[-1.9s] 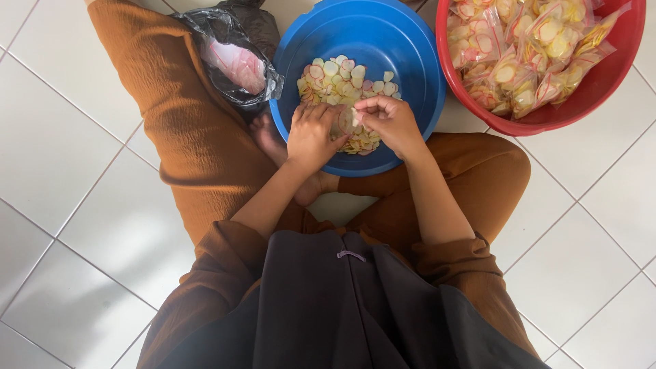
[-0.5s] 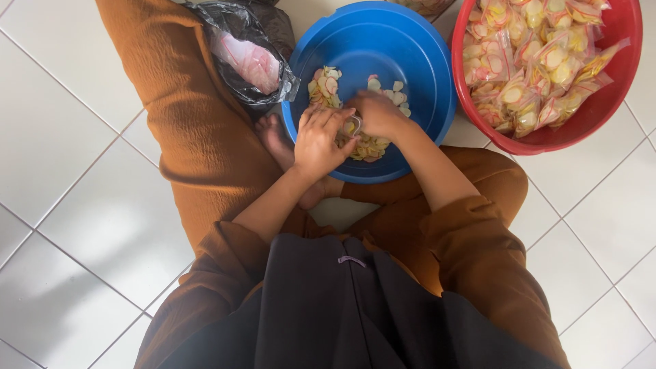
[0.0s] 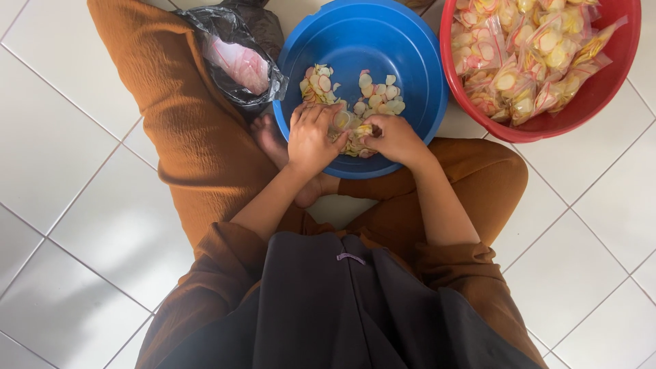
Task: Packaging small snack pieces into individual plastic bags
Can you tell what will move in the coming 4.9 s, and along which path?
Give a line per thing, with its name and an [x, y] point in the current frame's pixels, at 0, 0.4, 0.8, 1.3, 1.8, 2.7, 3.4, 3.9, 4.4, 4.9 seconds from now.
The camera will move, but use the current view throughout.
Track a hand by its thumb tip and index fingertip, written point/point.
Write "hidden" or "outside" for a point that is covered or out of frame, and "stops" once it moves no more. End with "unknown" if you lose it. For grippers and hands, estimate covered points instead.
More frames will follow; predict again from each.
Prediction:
bunch of round pale snack chips: hidden hidden hidden hidden hidden hidden hidden [370, 128] [357, 123] hidden
right hand: [362, 139]/[363, 127] [361, 130]/[363, 122] [362, 126]/[358, 122] [365, 125]/[354, 119] [378, 121]/[373, 111] [376, 117]/[371, 112] [361, 144]/[369, 124] [372, 127]/[368, 118] [360, 122]/[352, 111] [346, 131]/[348, 128]

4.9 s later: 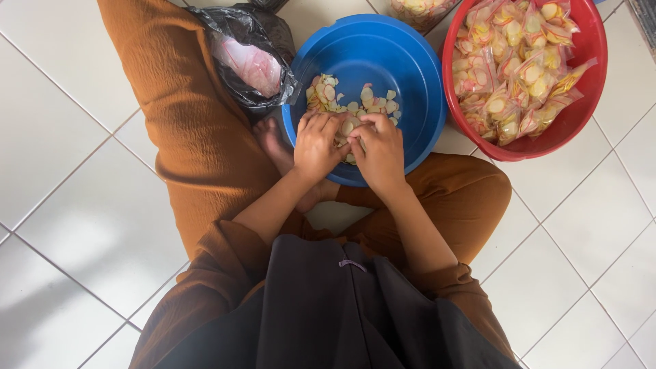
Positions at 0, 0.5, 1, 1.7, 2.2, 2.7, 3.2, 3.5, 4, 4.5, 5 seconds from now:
small clear zip bag of snacks: [348, 129] [370, 104] [363, 119] [348, 128] [349, 132] [350, 130] [350, 131] [351, 131] [361, 119] [354, 132] [400, 116]
bunch of round yellowish snack chips: hidden hidden hidden hidden hidden [380, 124] [356, 131] hidden hidden hidden hidden
left hand: [353, 139]/[346, 117] [365, 147]/[344, 104] [363, 140]/[346, 101] [359, 145]/[344, 117] [359, 146]/[343, 121] [360, 145]/[343, 123] [356, 146]/[346, 119] [355, 146]/[345, 120] [366, 149]/[344, 103] [347, 124]/[346, 121] [342, 120]/[340, 119]
right hand: [354, 138]/[356, 136] [380, 110]/[385, 115] [374, 120]/[374, 123] [374, 151]/[390, 145] [361, 154]/[360, 142] [380, 125]/[380, 114] [369, 126]/[369, 119] [368, 128]/[366, 122] [373, 124]/[373, 127] [364, 134]/[364, 130] [419, 113]/[426, 110]

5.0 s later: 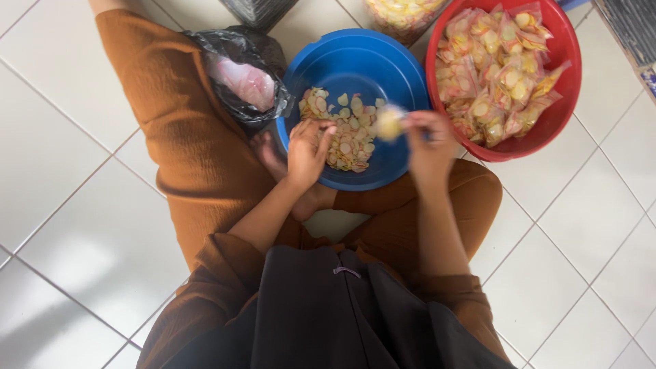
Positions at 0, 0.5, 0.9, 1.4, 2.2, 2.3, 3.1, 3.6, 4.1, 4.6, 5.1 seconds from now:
small clear zip bag of snacks: [390, 123] [518, 69] [525, 81] stops
small clear zip bag: hidden hidden hidden [247, 70] [357, 141] [357, 149] [356, 154] [335, 145] [344, 158] [319, 132] [331, 129]
left hand: [334, 129]/[332, 129] [308, 113]/[312, 116] [243, 79]/[227, 71] [227, 79]/[239, 97] [347, 139]/[344, 135] [351, 142]/[352, 137] [368, 159]/[349, 126] [349, 148]/[339, 125] [348, 158]/[350, 142] [332, 133]/[322, 114] [342, 135]/[334, 111]
right hand: [407, 119]/[413, 116] [502, 95]/[502, 87] [416, 116]/[411, 112] [409, 117]/[403, 115] [372, 136]/[386, 120] [361, 146]/[364, 137] [354, 148]/[362, 149] [362, 146]/[365, 135] [350, 158]/[354, 157] [361, 107]/[356, 94] [345, 157]/[347, 146]

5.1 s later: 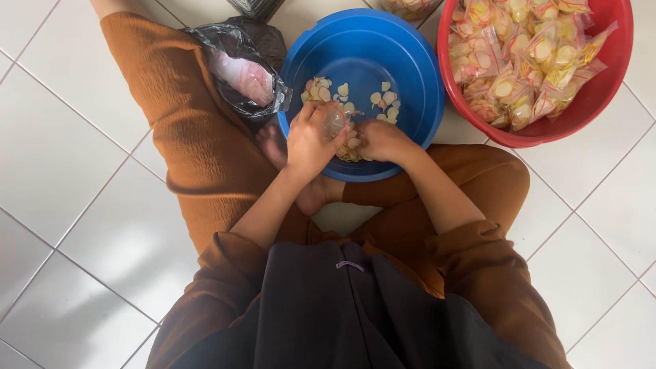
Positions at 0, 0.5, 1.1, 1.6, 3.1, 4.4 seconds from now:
small clear zip bag: [333, 122] [342, 129] stops
bunch of pink-edged snack chips: hidden [371, 120] [363, 124] [357, 127] hidden hidden
left hand: [345, 127]/[335, 103] [350, 139]/[343, 115] stops
right hand: [351, 150]/[355, 137] [372, 127]/[367, 118] [364, 129]/[360, 113] [362, 129]/[354, 113] [360, 140]/[355, 127] [368, 132]/[352, 110]

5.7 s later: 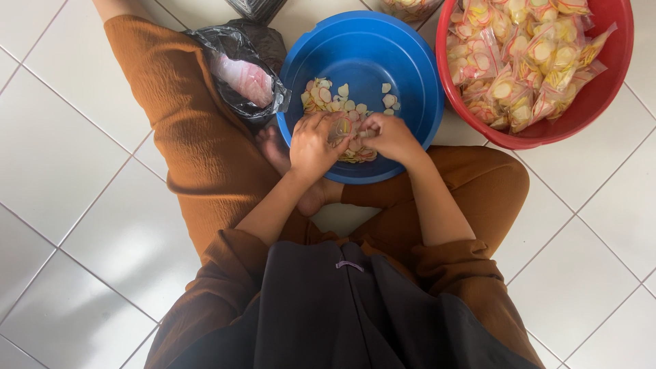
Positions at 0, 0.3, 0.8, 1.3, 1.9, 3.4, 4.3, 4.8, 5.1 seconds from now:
small clear zip bag: [341, 129] [342, 130] [342, 128] [343, 128] [342, 132] [341, 128] [324, 116] [335, 124] [341, 128]
left hand: [347, 137]/[340, 114] [349, 139]/[342, 115] [349, 140]/[343, 115] [351, 138]/[343, 114] [350, 139]/[344, 117] [351, 136]/[341, 112] [336, 121]/[318, 99] [346, 131]/[335, 108] [350, 139]/[343, 114]
right hand: [362, 142]/[362, 130] [355, 124]/[358, 110] [361, 130]/[351, 109] [362, 123]/[355, 107] [355, 128]/[353, 111] [356, 119]/[356, 105] [322, 131]/[326, 116] [365, 144]/[359, 133] [378, 125]/[373, 111]

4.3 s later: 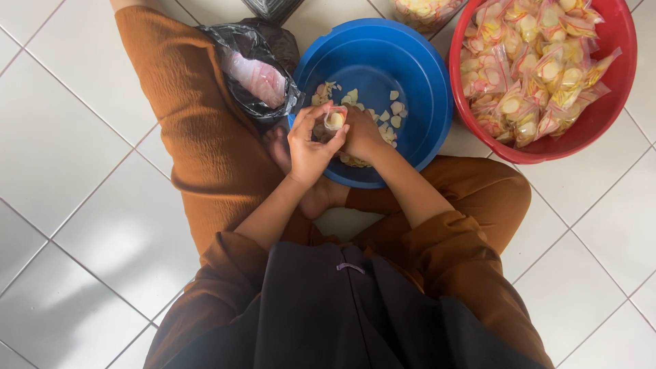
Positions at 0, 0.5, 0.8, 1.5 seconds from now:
small clear zip bag: [334, 120] [344, 128] [348, 133] [350, 132]
bunch of round pale snack chips: hidden hidden [377, 129] [354, 130]
left hand: [346, 125]/[329, 103] [353, 135]/[344, 112] [356, 144]/[351, 118] [357, 140]/[350, 116]
right hand: [329, 134]/[333, 120] [371, 149]/[364, 139] [385, 132]/[381, 118] [368, 125]/[363, 118]

